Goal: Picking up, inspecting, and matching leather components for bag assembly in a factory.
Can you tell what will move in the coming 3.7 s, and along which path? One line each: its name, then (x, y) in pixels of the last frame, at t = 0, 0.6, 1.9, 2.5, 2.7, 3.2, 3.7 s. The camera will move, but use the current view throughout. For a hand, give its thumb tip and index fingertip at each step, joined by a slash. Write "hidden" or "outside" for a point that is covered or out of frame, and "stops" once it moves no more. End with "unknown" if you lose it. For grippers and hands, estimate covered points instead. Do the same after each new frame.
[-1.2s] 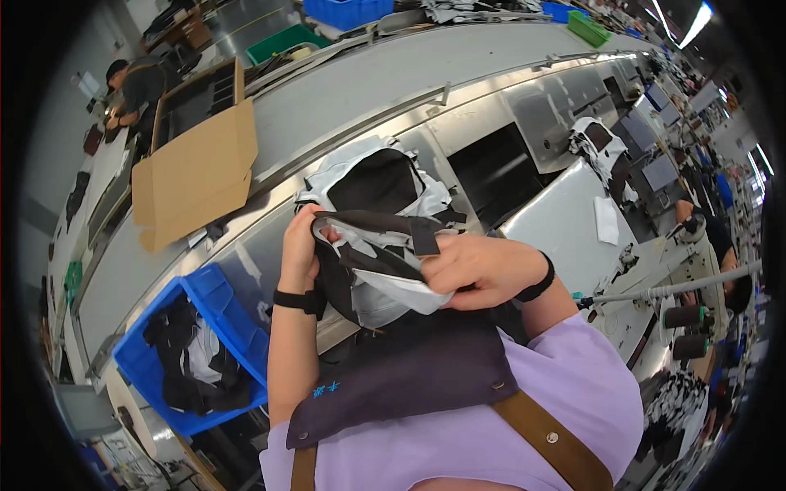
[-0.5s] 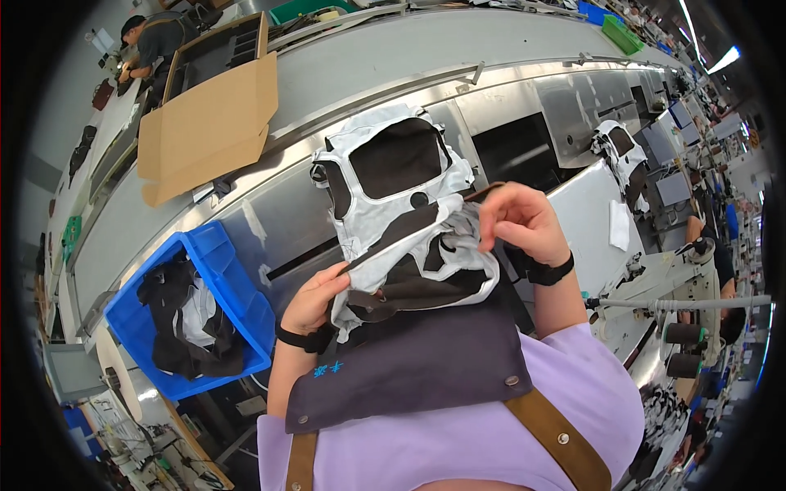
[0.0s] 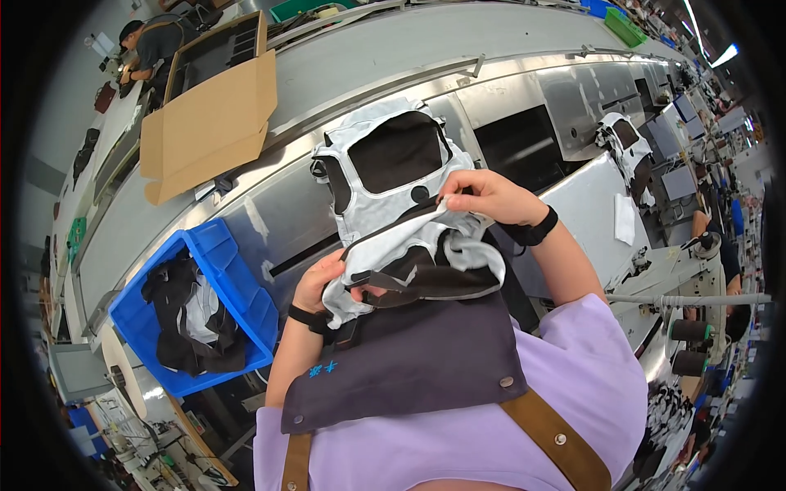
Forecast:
dark brown leather bag piece with white lining: (414, 260) (406, 241) (383, 172) (344, 189) (343, 193) (380, 189) (378, 183)
left hand: (342, 266)/(368, 261) (305, 244)/(338, 227) (266, 207)/(268, 199) (310, 255)/(306, 239) (289, 258)/(280, 254) (331, 194)/(319, 193) (327, 227)/(321, 216)
right hand: (448, 204)/(449, 207) (446, 162)/(444, 166) (472, 81)/(456, 84) (427, 55)/(414, 54) (439, 56)/(424, 57) (437, 94)/(437, 69) (435, 182)/(425, 165)

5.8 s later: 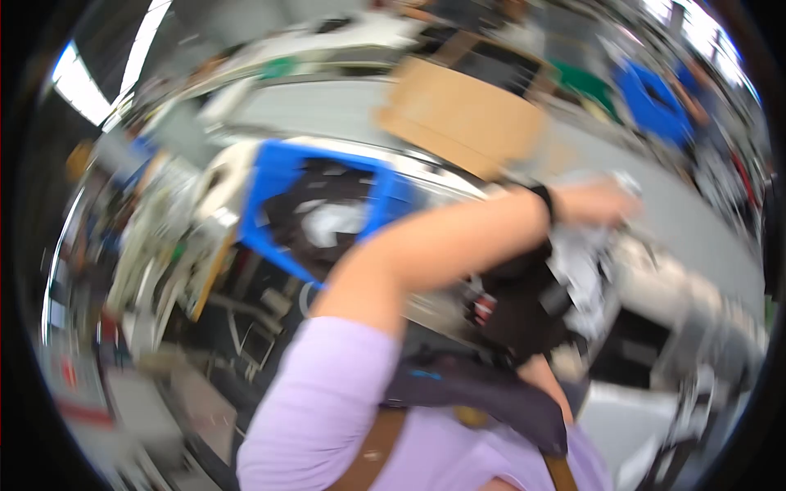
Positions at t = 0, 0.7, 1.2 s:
left hand: (623, 224)/(618, 217) (535, 263)/(530, 253) (519, 243)/(514, 223)
right hand: (484, 276)/(463, 272) (588, 307)/(601, 278) (583, 304)/(580, 279)

